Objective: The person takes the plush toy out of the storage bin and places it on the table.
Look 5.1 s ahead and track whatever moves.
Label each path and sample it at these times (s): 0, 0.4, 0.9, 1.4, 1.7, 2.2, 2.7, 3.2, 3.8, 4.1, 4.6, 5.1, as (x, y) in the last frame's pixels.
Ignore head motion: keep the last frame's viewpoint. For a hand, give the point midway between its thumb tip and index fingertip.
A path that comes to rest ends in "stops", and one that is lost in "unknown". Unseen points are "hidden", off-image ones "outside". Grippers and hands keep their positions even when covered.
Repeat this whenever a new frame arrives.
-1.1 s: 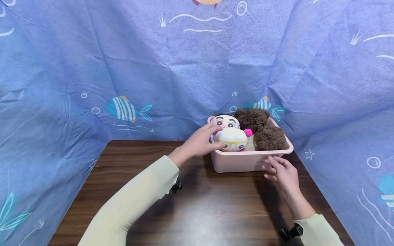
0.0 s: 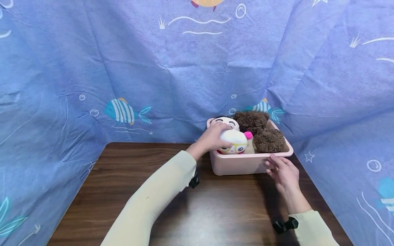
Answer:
white and pink panda plush with glasses: (233, 143) (233, 140) (234, 133) (209, 104) (175, 108) (142, 128) (134, 136) (134, 135) (134, 136) (140, 135) stops
left hand: (232, 138) (233, 133) (235, 122) (206, 91) (172, 94) (136, 117) (129, 125) (127, 125) (125, 121) (137, 117) (183, 117) (218, 119)

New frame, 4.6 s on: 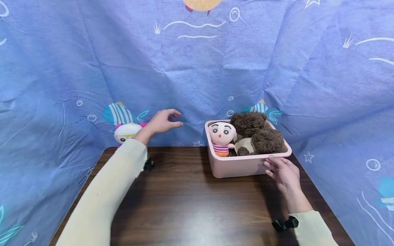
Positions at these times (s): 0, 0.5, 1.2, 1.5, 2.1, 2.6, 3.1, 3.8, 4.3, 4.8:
Shin-chan doll in striped shirt: (222, 137) (222, 137) (223, 139) (223, 144) (225, 146) (226, 143) (226, 137) (223, 117) (195, 122) (183, 138)
left hand: (181, 120) (216, 121) (225, 128) (225, 134) (227, 139) (230, 135) (231, 124) (220, 97) (191, 101) (180, 123)

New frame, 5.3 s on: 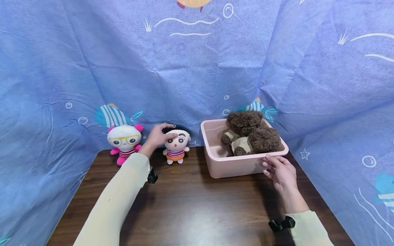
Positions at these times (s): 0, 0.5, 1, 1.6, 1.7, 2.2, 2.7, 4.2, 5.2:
brown teddy bear in beige shirt: (255, 143) (255, 143) (255, 143) (255, 143) (255, 143) (255, 143) (255, 143) (265, 142) (266, 139)
left hand: (175, 130) (173, 129) (172, 129) (179, 120) (185, 118) (236, 119) (273, 134) (265, 135) (271, 126)

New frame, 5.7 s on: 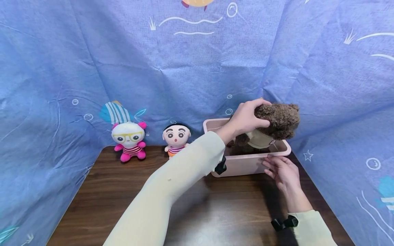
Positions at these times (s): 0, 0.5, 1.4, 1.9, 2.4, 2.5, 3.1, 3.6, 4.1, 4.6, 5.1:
brown teddy bear in beige shirt: (266, 132) (257, 120) (196, 119) (153, 134) (123, 155) (119, 161) (115, 175) (116, 175) (117, 175) (119, 175) (121, 173)
left hand: (273, 113) (258, 97) (183, 91) (135, 107) (106, 132) (102, 137) (98, 152) (99, 152) (103, 151) (107, 150) (109, 144)

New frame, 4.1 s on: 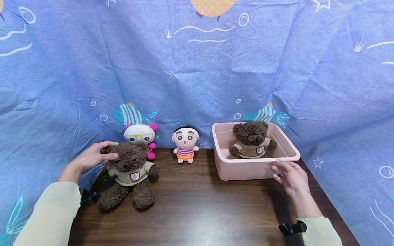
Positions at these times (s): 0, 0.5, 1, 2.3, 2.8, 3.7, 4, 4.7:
brown teddy bear in beige shirt: (129, 174) (131, 174) (134, 172) (140, 164) stops
left hand: (117, 150) (121, 149) (123, 143) (232, 117) (251, 124) (256, 130) (258, 135) (258, 125)

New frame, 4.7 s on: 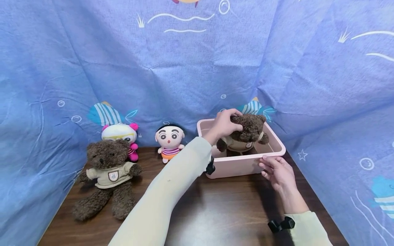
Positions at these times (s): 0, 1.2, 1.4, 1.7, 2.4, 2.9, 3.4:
brown teddy bear in beige shirt: (243, 137) (221, 113) (202, 118) (176, 130) (166, 175) (167, 180) (167, 180)
left hand: (244, 121) (213, 79) (195, 81) (166, 94) (159, 145) (160, 154) (160, 152)

